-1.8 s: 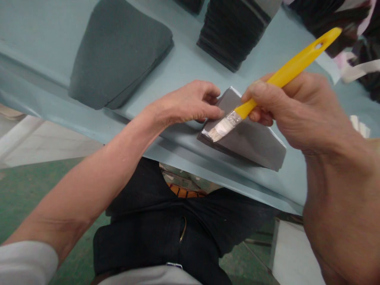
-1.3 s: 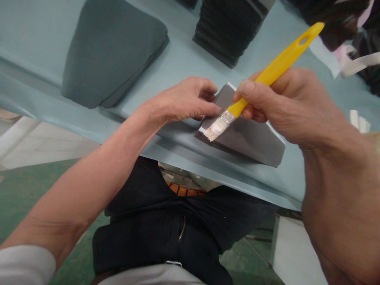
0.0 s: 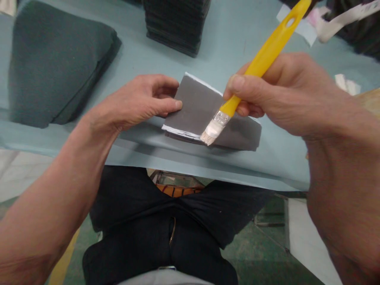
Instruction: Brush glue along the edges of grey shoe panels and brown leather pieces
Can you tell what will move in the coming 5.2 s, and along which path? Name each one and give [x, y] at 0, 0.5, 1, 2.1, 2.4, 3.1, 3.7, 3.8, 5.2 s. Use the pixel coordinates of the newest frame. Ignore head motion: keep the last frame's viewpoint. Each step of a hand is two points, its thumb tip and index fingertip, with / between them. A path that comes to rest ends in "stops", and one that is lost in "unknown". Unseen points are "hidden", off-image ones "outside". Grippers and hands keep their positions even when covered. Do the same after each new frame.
yellow-handled glue brush: [254, 71] [217, 64] [234, 68] [257, 87] [281, 88] [269, 88] [224, 75] [222, 78] [279, 89]
right hand: [219, 88]/[236, 112] [184, 93]/[206, 108] [202, 91]/[224, 109] [276, 56]/[262, 85] [314, 58]/[275, 87] [265, 46]/[257, 94] [193, 62]/[205, 99] [188, 67]/[207, 103] [242, 97]/[264, 118]

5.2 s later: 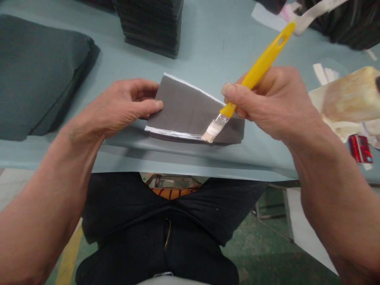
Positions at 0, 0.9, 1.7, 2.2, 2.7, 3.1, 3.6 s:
yellow-handled glue brush: [249, 82] [254, 85] [281, 93] [309, 95] [268, 151] [238, 192] [242, 186]
right hand: [219, 92]/[240, 111] [222, 95]/[244, 114] [250, 98]/[269, 120] [273, 101]/[288, 118] unknown

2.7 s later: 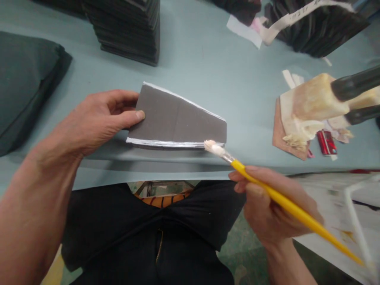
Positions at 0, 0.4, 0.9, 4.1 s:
yellow-handled glue brush: [247, 156] [222, 199] [228, 192] [170, 164]

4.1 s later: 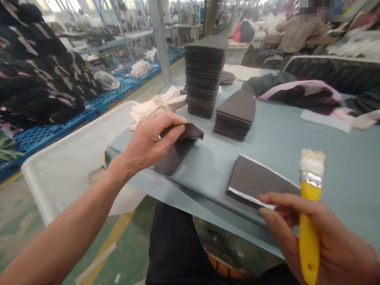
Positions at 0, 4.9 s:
brown leather piece with dark grey backing: [185, 132] [287, 179]
left hand: [182, 130]/[187, 131] [241, 175]/[234, 176]

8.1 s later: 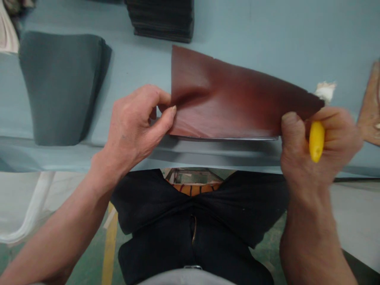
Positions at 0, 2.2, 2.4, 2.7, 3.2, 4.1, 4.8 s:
yellow-handled glue brush: [319, 123] [314, 124] [315, 125] [314, 125] [312, 125] outside [255, 76]
brown leather piece with dark grey backing: [236, 98] [222, 100] [223, 101] [223, 99] [221, 99] [212, 102] [211, 102]
right hand: [281, 120]/[292, 125] [291, 114]/[285, 128] [293, 113]/[287, 128] [292, 114]/[287, 129] [289, 114]/[285, 128] [331, 106]/[330, 116] [206, 112]/[220, 100]

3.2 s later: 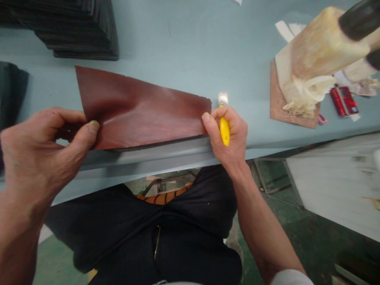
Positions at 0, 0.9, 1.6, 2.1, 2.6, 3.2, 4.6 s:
yellow-handled glue brush: [224, 120] [247, 108] [150, 90] [145, 92] [145, 90] [150, 88] [152, 88]
brown leather piece with dark grey backing: [145, 111] [144, 114] [131, 115] [137, 117] stops
left hand: [95, 127]/[89, 126] [94, 128]/[94, 129] [99, 131]/[98, 133] [100, 131]/[102, 132] [101, 130]/[102, 131] [98, 136]/[98, 127] [101, 137]/[96, 131]
right hand: [205, 114]/[210, 126] [212, 105]/[223, 112] [122, 126]/[139, 113] [119, 149]/[140, 111] [123, 153]/[140, 110] [134, 153]/[142, 109] [137, 149]/[143, 109]

